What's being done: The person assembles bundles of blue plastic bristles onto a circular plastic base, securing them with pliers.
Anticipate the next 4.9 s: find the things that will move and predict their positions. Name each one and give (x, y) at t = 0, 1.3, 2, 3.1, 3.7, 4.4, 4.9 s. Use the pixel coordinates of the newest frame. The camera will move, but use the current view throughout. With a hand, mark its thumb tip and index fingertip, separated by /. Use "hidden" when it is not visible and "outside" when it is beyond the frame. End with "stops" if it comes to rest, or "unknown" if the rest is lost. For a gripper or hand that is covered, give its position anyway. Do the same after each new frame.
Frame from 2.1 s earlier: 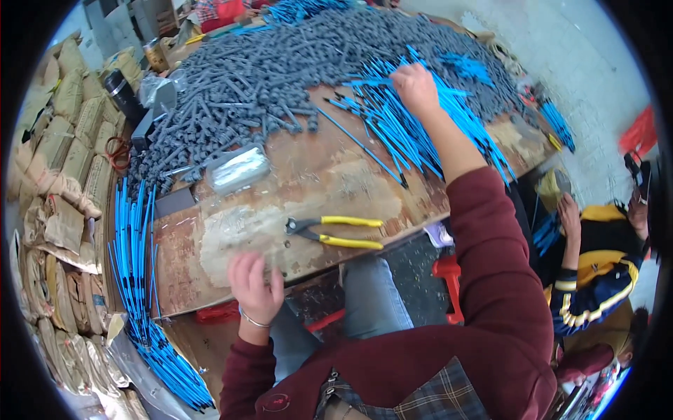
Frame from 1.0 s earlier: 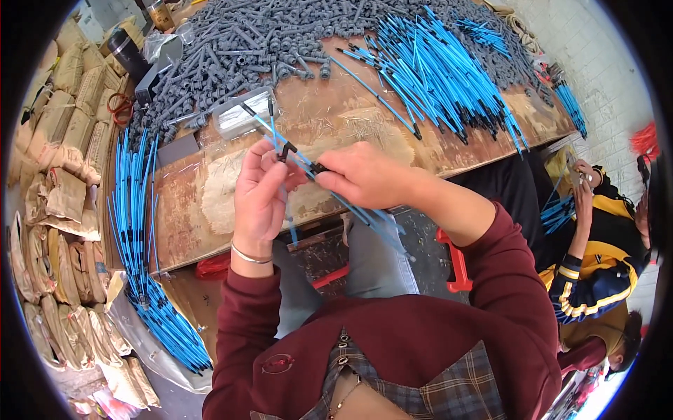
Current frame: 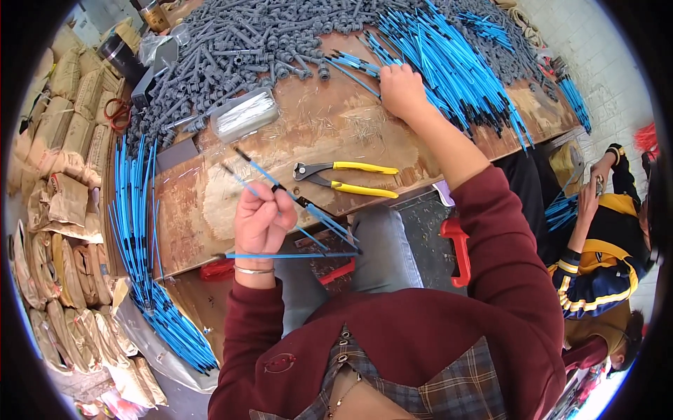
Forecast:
bundle of blue ribs with black tips: (298, 202) (298, 209) (296, 201) (293, 205) (302, 214) (292, 210) (299, 219)
blue hinged rib: (363, 66) (307, 209) hidden hidden hidden hidden hidden
blue hinged rib: hidden hidden hidden (393, 79) (384, 62) (337, 173) (365, 200)
left hand: (268, 206)/(270, 195) (262, 191)/(269, 180) (256, 178)/(267, 164) (240, 190)/(260, 173) (288, 208)/(289, 188) (251, 170)/(260, 159) (267, 224)/(270, 213)
right hand: (387, 81)/(390, 75) (386, 57)/(388, 55) (330, 154)/(337, 146) (323, 154)/(326, 156) (386, 73)/(386, 69) (335, 192)/(343, 184) (450, 38)/(453, 38)

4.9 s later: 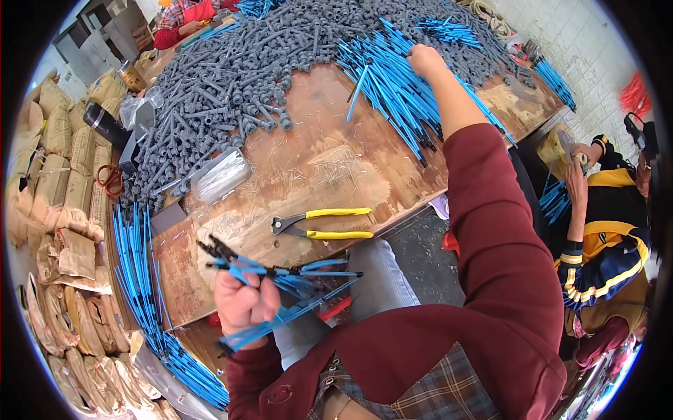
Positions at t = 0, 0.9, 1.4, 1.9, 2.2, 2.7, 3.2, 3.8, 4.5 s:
bundle of blue ribs with black tips: (271, 278) (268, 275) (267, 275) (270, 274) (270, 274) (269, 275) (275, 276) (305, 236) (297, 244)
blue hinged rib: (421, 58) (292, 109) hidden hidden hidden hidden (321, 135) (312, 209) (391, 156)
left hand: (244, 287)/(245, 276) (221, 235)/(223, 224) (227, 246)/(226, 236) (235, 241)/(235, 230) (237, 239)/(235, 228) (236, 235)/(235, 226) (235, 227)/(237, 219) (259, 169)/(263, 164) (250, 180)/(259, 173)
right hand: (409, 53)/(412, 52) (329, 105)/(320, 93) unknown

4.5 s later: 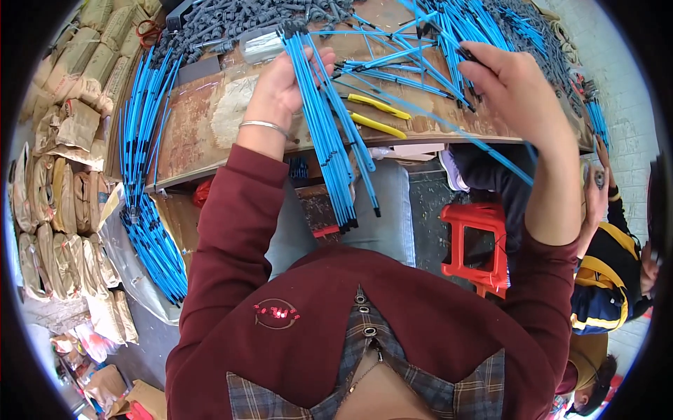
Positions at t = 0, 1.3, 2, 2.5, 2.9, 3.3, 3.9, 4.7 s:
bundle of blue ribs with black tips: (324, 126) (289, 167) (290, 170) (282, 177) (277, 154) (276, 152) (282, 150) (299, 159)
blue hinged rib: (463, 52) (331, 125) (311, 151) hidden hidden hidden hidden hidden
blue hinged rib: hidden hidden (354, 79) (361, 65) (378, 3) (364, 38) (320, 169) hidden
blue hinged rib: (397, 80) (397, 80) (397, 80) (397, 80) (397, 80) (397, 80) (397, 80) (408, 56)
left hand: (305, 49)/(315, 47) (274, 143)/(288, 130) (273, 140)/(282, 121) (282, 168)/(283, 150) (277, 143)/(281, 126) (278, 132)/(282, 117) (274, 133)/(274, 116) (304, 140)/(304, 124)
right hand: (466, 62)/(463, 43) (352, 156)/(344, 157) (328, 152)/(327, 149) (387, 59)/(381, 42) (382, 4)/outside outside (337, 144)/(341, 137) (435, 83)/(446, 83)

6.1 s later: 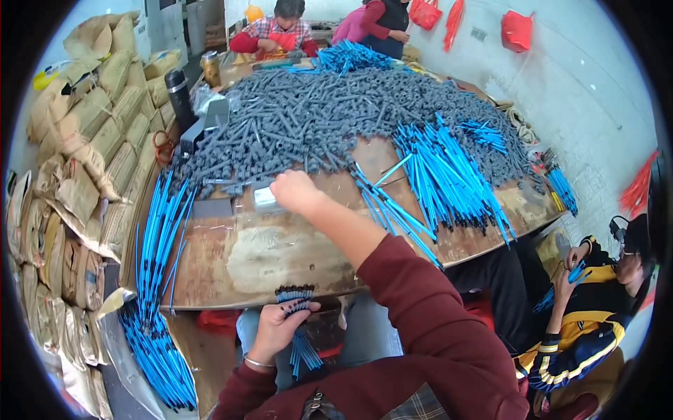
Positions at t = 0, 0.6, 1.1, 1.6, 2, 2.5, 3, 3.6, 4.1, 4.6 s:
bundle of blue ribs with black tips: (300, 328) (297, 310) (299, 301) (299, 300) (301, 301) stops
thin metal wire: hidden hidden hidden (315, 262) (316, 259) (314, 257) (315, 256) (309, 260) (305, 261) (299, 264)
left hand: (308, 312)/(316, 304) (302, 300)/(308, 291) (307, 292)/(310, 282) (306, 290)/(308, 278) (307, 290)/(310, 278) (309, 291)/(312, 279) (309, 290)/(313, 279) (310, 292)/(313, 279) (310, 292)/(313, 278) (312, 297)/(316, 283)
right hand: (281, 192)/(283, 192) (284, 178)/(283, 177) (291, 181)/(291, 177) (337, 268)/(326, 260) (339, 263)/(327, 255) (348, 256)/(330, 252) (349, 255)/(331, 251) (336, 259)/(322, 254) (333, 257)/(319, 254) (325, 260)/(312, 257)

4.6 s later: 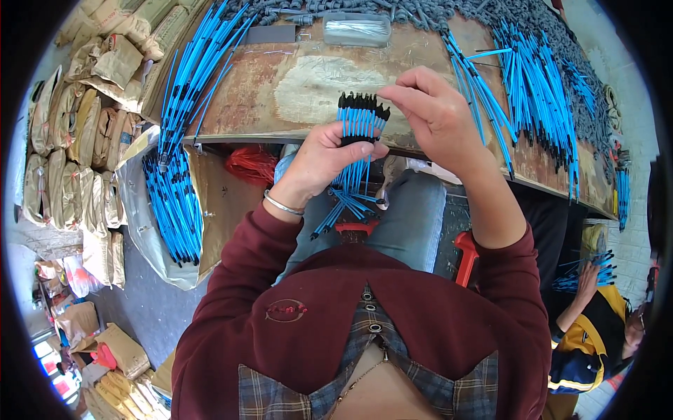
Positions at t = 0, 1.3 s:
bundle of blue ribs with black tips: (357, 153) (348, 164)
thin metal wire: (368, 96) (352, 136)
left hand: (369, 147)/(379, 133) (362, 156)/(373, 145)
right hand: (403, 101)/(388, 91) (359, 24)/(361, 26)

